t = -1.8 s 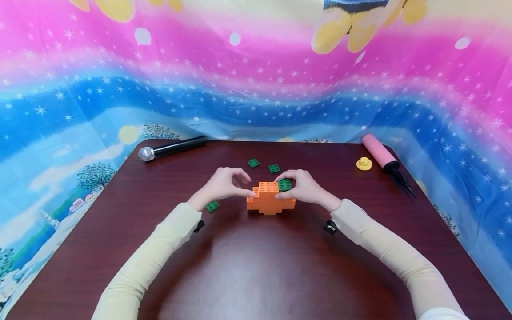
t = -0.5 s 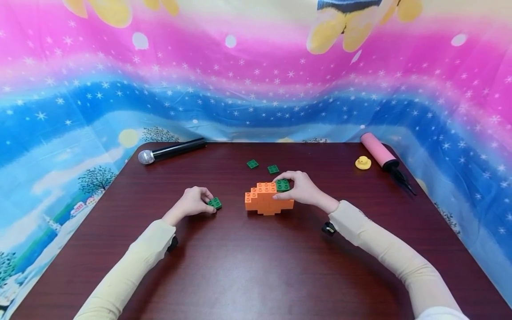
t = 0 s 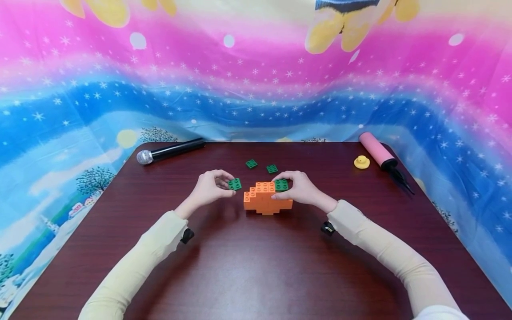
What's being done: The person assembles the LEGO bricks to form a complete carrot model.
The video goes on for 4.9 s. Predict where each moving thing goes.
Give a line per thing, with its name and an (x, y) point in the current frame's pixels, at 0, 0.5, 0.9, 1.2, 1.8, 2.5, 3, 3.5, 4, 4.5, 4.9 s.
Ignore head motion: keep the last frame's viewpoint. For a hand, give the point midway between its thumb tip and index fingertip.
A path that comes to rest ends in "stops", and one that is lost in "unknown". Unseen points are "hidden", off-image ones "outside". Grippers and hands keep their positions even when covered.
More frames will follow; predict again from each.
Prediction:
green square LEGO brick: (234, 184) (253, 184) (257, 184) (256, 184) stops
left hand: (231, 187) (248, 186) (253, 186) (252, 186) (252, 187) (257, 186) stops
right hand: (268, 190) (268, 190) (268, 190) (268, 190) (268, 190) (268, 190) (268, 190) (274, 174) (277, 167) (271, 167) (269, 168)

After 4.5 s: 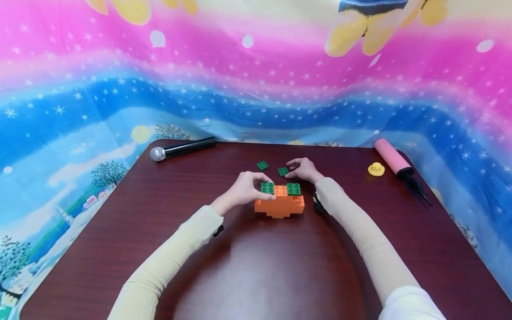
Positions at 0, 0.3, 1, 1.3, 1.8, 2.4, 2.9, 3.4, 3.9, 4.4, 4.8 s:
green square LEGO brick: (283, 171) (283, 171) (287, 169) (290, 163) (283, 172) (281, 186) (281, 187) (281, 188) (280, 188) (280, 190) (280, 197)
right hand: (282, 170) (281, 170) (286, 171) (286, 165) (281, 174) (278, 188) (277, 189) (276, 189) (275, 189) (276, 191) (277, 196)

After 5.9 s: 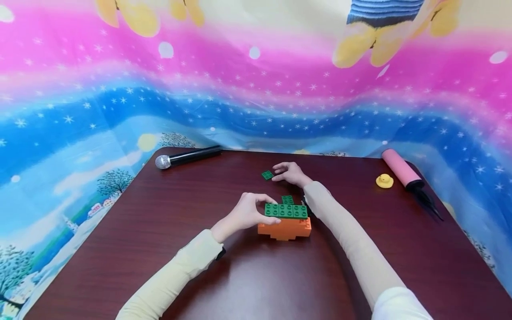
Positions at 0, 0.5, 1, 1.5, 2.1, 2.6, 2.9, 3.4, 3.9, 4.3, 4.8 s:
green square LEGO brick: (267, 175) (267, 175) (267, 175) (266, 175) (284, 166) (306, 188) (312, 205) (310, 210) stops
right hand: (269, 173) (265, 174) (263, 176) (263, 175) (280, 168) (300, 190) (306, 206) (302, 210) (300, 209) stops

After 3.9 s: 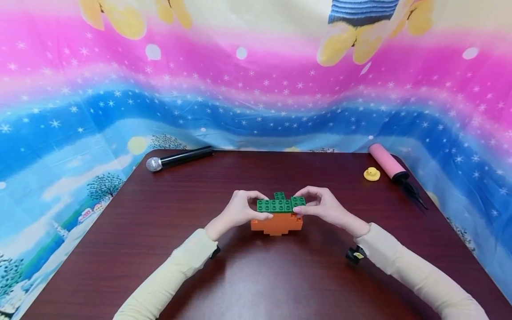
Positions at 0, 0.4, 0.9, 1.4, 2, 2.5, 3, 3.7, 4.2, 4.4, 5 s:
orange LEGO carrot body: (277, 223) (276, 223) (276, 223) (277, 224) (285, 224) (285, 223) (288, 227) stops
green square LEGO brick: (264, 205) (263, 206) (263, 205) (265, 205) (273, 205) (273, 206) (275, 209) stops
green square LEGO brick: (278, 205) (278, 206) (277, 206) (278, 205) (286, 206) (286, 206) stops
green square LEGO brick: (298, 203) (298, 203) (298, 203) (300, 204) (308, 204) (308, 204) (311, 207) stops
green square LEGO brick: (279, 196) (279, 196) (279, 196) (279, 196) (279, 196) (279, 196) (279, 196) (281, 197) (276, 187) (275, 183) (269, 199)
left hand: (267, 210) (267, 210) (267, 210) (269, 210) (270, 192) (271, 193) (274, 195) (274, 195) (270, 188) (268, 185) (262, 199)

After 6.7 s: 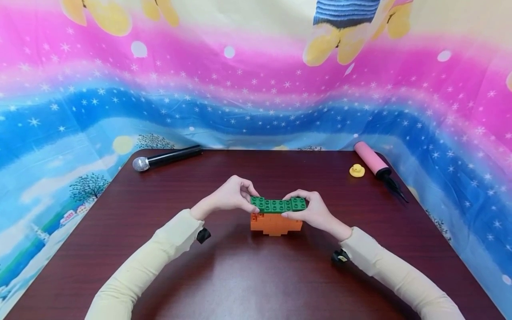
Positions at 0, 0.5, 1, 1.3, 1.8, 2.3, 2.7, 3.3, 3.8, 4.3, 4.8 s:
left hand: (254, 206) (254, 206) (255, 205) (256, 205) (255, 204) (254, 206) (253, 206) (260, 205) (256, 207) (250, 219) (250, 215)
right hand: (279, 207) (279, 207) (279, 207) (279, 207) (279, 207) (279, 207) (279, 207) (279, 207) (286, 207) (294, 218) (294, 213)

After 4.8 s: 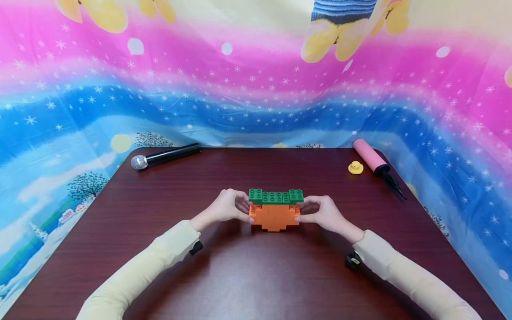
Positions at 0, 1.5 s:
orange LEGO carrot body: (274, 216) (270, 188)
green square LEGO brick: (266, 198) (261, 171)
green square LEGO brick: (275, 197) (270, 172)
green square LEGO brick: (296, 196) (284, 170)
green square LEGO brick: (255, 195) (256, 170)
left hand: (249, 213) (249, 186)
right hand: (293, 211) (284, 185)

